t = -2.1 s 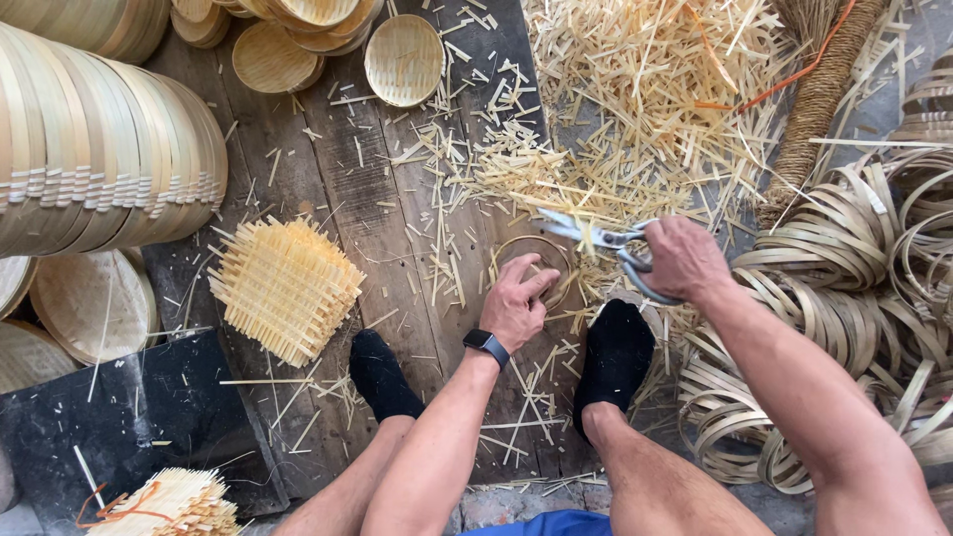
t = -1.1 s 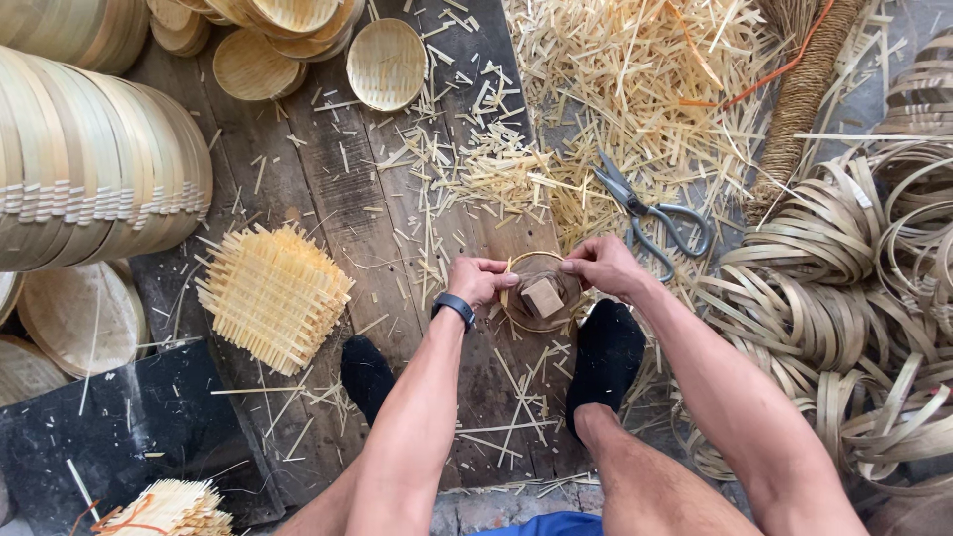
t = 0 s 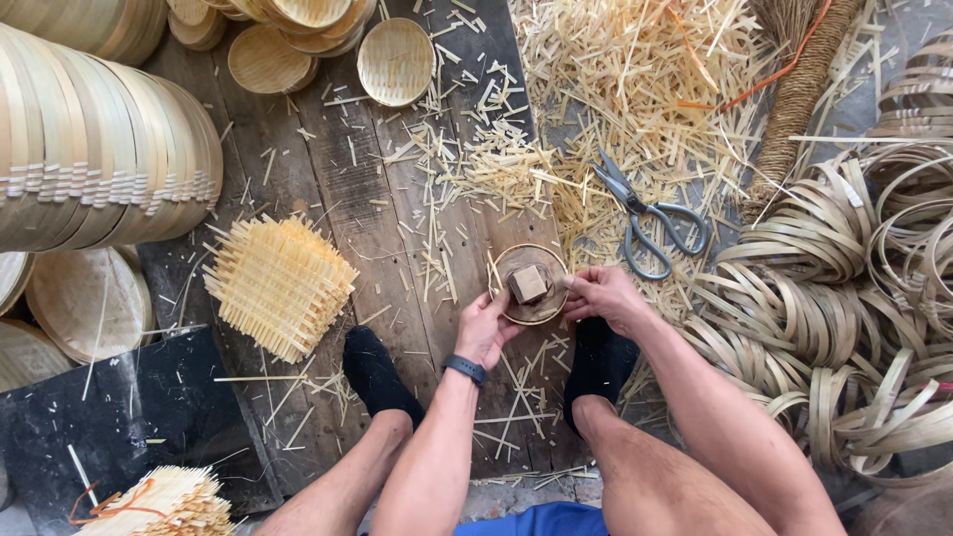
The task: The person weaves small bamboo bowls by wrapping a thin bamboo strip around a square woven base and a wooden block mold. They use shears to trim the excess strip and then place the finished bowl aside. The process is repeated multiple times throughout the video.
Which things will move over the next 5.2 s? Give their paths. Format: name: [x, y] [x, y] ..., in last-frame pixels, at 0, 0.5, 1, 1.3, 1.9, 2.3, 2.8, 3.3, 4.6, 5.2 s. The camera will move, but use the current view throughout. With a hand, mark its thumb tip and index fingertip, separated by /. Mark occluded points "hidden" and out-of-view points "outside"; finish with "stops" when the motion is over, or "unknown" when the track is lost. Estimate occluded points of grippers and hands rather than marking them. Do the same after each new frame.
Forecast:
round wooden mold with block handle: [529, 284] [532, 285] [536, 291] [605, 246] [590, 276] [586, 276] [508, 272] [506, 266] hidden hidden
small woven bamboo bowl: [529, 284] [525, 277] [512, 288] [474, 278] [476, 259] hidden hidden hidden hidden hidden
woven bamboo base shaped into a bowl: [280, 284] [280, 284] [280, 284] [280, 284] [280, 284] [280, 284] [280, 284] [269, 283] [512, 265] [514, 266]
left hand: [505, 297]/[510, 292] [505, 298]/[502, 279] [481, 257]/[496, 279] [434, 262]/[453, 268] [446, 250]/[439, 241] [434, 192]/[444, 191] [457, 274]/[440, 257] [319, 315]/[293, 295] [473, 284]/[465, 272] [479, 286]/[468, 270]
right hand: [566, 277]/[565, 287] [559, 277]/[575, 272] [541, 289]/[552, 289] [623, 240]/[618, 251] [606, 270]/[607, 275] [599, 270]/[604, 274] [530, 276]/[525, 267] [559, 273]/[548, 280] [555, 259]/[555, 259] [551, 266]/[558, 258]

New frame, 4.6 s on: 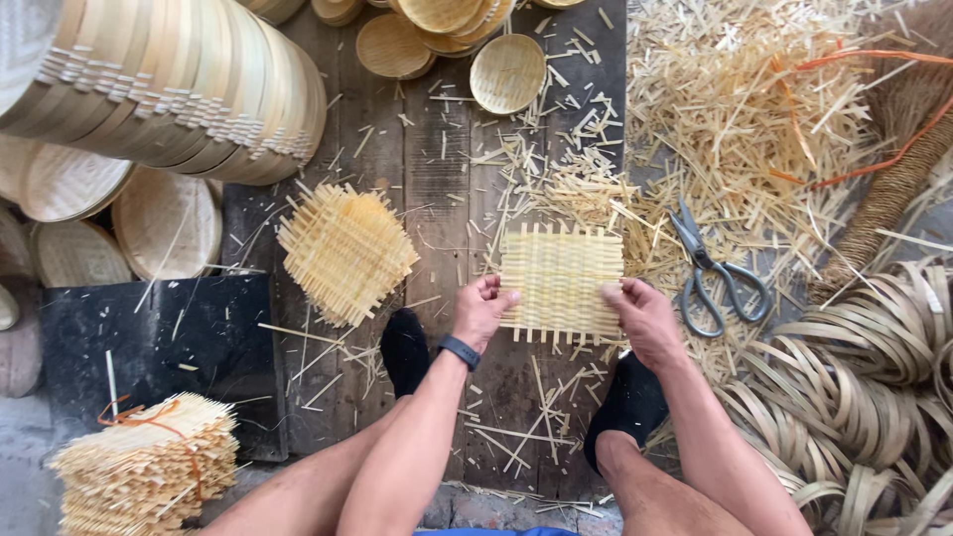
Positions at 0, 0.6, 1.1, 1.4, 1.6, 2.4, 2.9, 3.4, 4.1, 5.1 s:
woven bamboo base shaped into a bowl: [560, 283] [560, 285] [582, 283] [582, 283] [582, 283] [582, 283] [582, 283] [582, 283] [582, 283] [595, 283]
thin bamboo strip ring: hidden hidden outside outside [930, 336] [628, 477] [609, 434] [579, 365] [590, 305] [594, 286]
left hand: [517, 293]/[511, 280] [520, 296]/[511, 279] [502, 269]/[487, 254] [542, 270]/[531, 251] [746, 360]/[766, 317] [578, 306]/[575, 393] [543, 280]/[556, 354] [545, 298]/[548, 317] [546, 281]/[540, 271] [556, 278]/[552, 269]
right hand: [604, 288]/[601, 289] [598, 293]/[605, 288] outside outside [855, 438]/[859, 416] [614, 428]/[595, 397] [571, 377]/[571, 362] [631, 310]/[620, 342] [634, 306]/[636, 304] [636, 289]/[642, 281]

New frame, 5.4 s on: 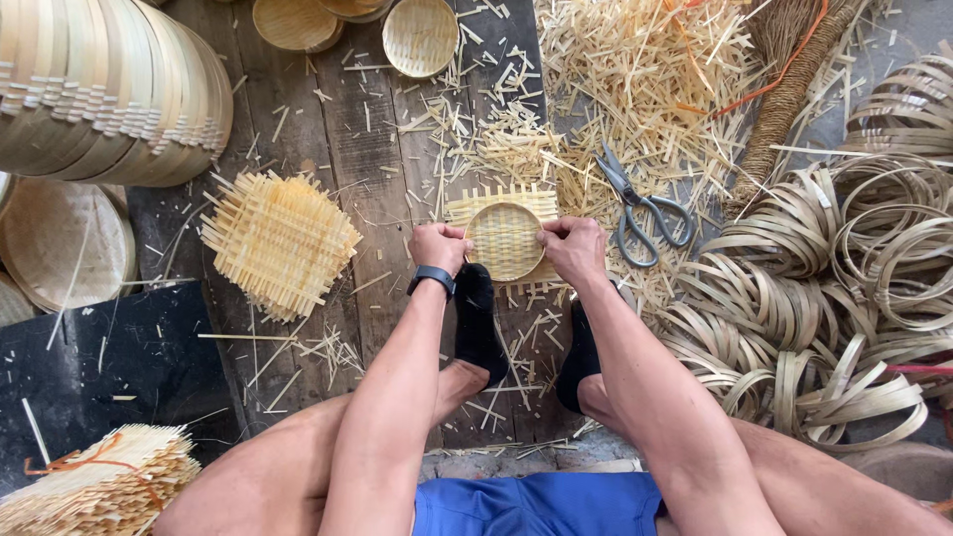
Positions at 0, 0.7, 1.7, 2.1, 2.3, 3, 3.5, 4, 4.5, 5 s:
metal shears: [631, 198] [631, 198] [631, 198] [631, 198] [631, 198] [631, 198] [606, 214] [609, 241] [597, 253] [572, 243]
left hand: [468, 245]/[461, 238] [473, 239]/[465, 238] [512, 208]/[508, 210] [505, 205]/[501, 208] [504, 206]/[502, 214] [500, 273]/[493, 272] [500, 259]/[490, 219] [502, 260]/[492, 225] [521, 260]/[498, 225] [518, 259]/[498, 224]
right hand: [541, 235]/[546, 228] [542, 232]/[545, 229] [506, 286]/[499, 303] [534, 220]/[539, 224] [529, 226]/[534, 234] [683, 222]/[690, 216] [617, 258]/[636, 237] [573, 259]/[577, 278] [585, 273]/[619, 276] [594, 257]/[610, 246]

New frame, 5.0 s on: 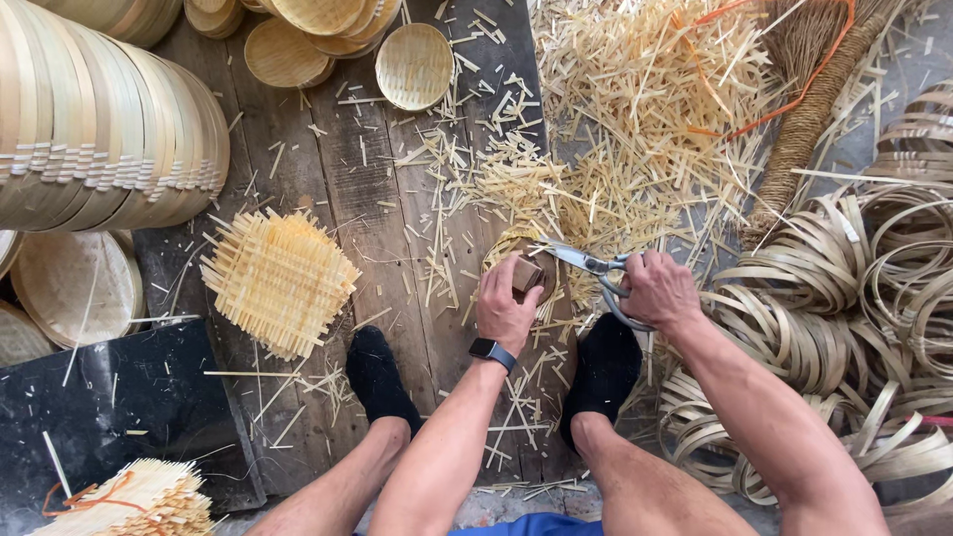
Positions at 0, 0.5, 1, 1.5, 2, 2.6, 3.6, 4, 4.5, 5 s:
metal shears: [597, 265] [607, 262] [597, 265] [594, 264] [590, 262] [591, 266] [574, 267] [576, 270] [572, 269] [650, 220]
round wooden mold with block handle: [524, 277] [524, 278] [513, 278] [515, 281] [518, 287] [514, 284] [515, 287] [518, 291] stops
woven bamboo base shaped into a bowl: [521, 272] [522, 277] [513, 275] [515, 278] [517, 283] [514, 281] [515, 287] [518, 289] [514, 290] [514, 295]
left hand: [536, 288]/[514, 253] [530, 293]/[523, 254] [536, 291]/[516, 254] [523, 294]/[507, 261] [519, 303]/[522, 269] [526, 306]/[532, 271] [524, 302]/[530, 274] [518, 305]/[520, 273] [528, 313]/[533, 276] [491, 275]/[477, 259]
right hand: [620, 282]/[639, 269] [623, 280]/[649, 261] [624, 281]/[642, 266] [626, 272]/[638, 265] [619, 275]/[636, 262] [604, 284]/[633, 255] [596, 288]/[619, 260] [595, 289]/[623, 262] [596, 286]/[620, 263] [644, 261]/[682, 242]

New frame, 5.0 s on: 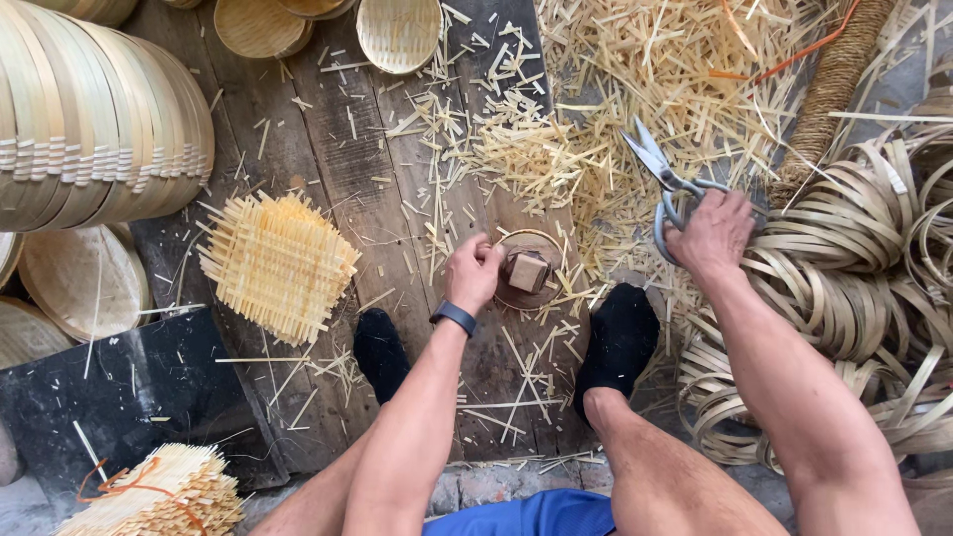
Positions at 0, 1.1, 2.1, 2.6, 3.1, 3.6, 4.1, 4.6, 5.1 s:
round wooden mold with block handle: [527, 271] [531, 263] [550, 281] [586, 269] [528, 273] [506, 270] [505, 271] hidden hidden
woven bamboo base shaped into a bowl: [527, 270] [531, 264] [528, 278] [472, 161] outside stops
square woven bamboo base: [277, 265] [277, 265] [277, 265] [277, 265] [277, 265] [264, 273] [381, 242] [514, 269] [529, 258]
left hand: [501, 250]/[486, 234] [509, 282]/[517, 276] [527, 250]/[531, 242] [421, 156]/[446, 152] [505, 263]/[517, 268] [340, 299]/[284, 269] [410, 299]/[414, 267] [479, 274]/[457, 256] [486, 273]/[471, 254]
right hand: [665, 226]/[708, 202] [561, 271]/[564, 277] [554, 283]/[568, 277] [611, 273]/[601, 269] [571, 262]/[549, 265] [540, 275]/[538, 278] [571, 252]/[556, 254] [553, 271]/[558, 261] [611, 253]/[621, 236]

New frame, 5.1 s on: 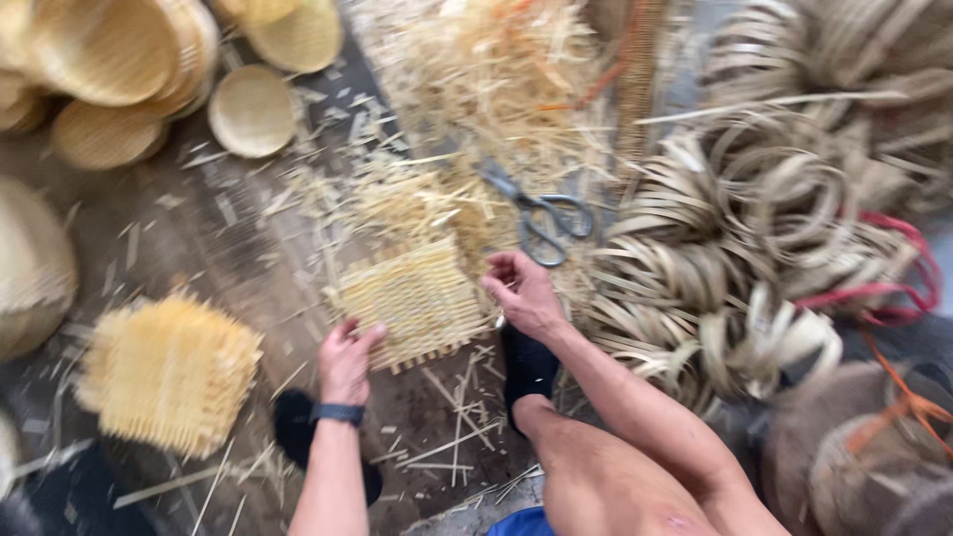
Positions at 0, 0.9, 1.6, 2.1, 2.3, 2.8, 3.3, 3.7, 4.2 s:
thin bamboo strip ring: hidden [671, 244] [519, 321] [511, 301] [493, 353] [488, 440] [406, 367] [424, 365] [422, 301]
left hand: [382, 330]/[364, 316] [420, 307]/[399, 289] [488, 311]/[501, 310] [459, 313]/[473, 317] [469, 325]/[452, 354] [343, 328]/[414, 385] [306, 338]/[333, 348] [368, 312]/[359, 345] [374, 300]/[373, 293]
right hand: [485, 280]/[490, 263] [727, 276]/[720, 264] [755, 233]/[748, 225] [576, 406]/[563, 335] [506, 391]/[503, 373] [435, 397]/[407, 392] [444, 289]/[434, 319] [426, 296]/[470, 326] [452, 279]/[460, 270]

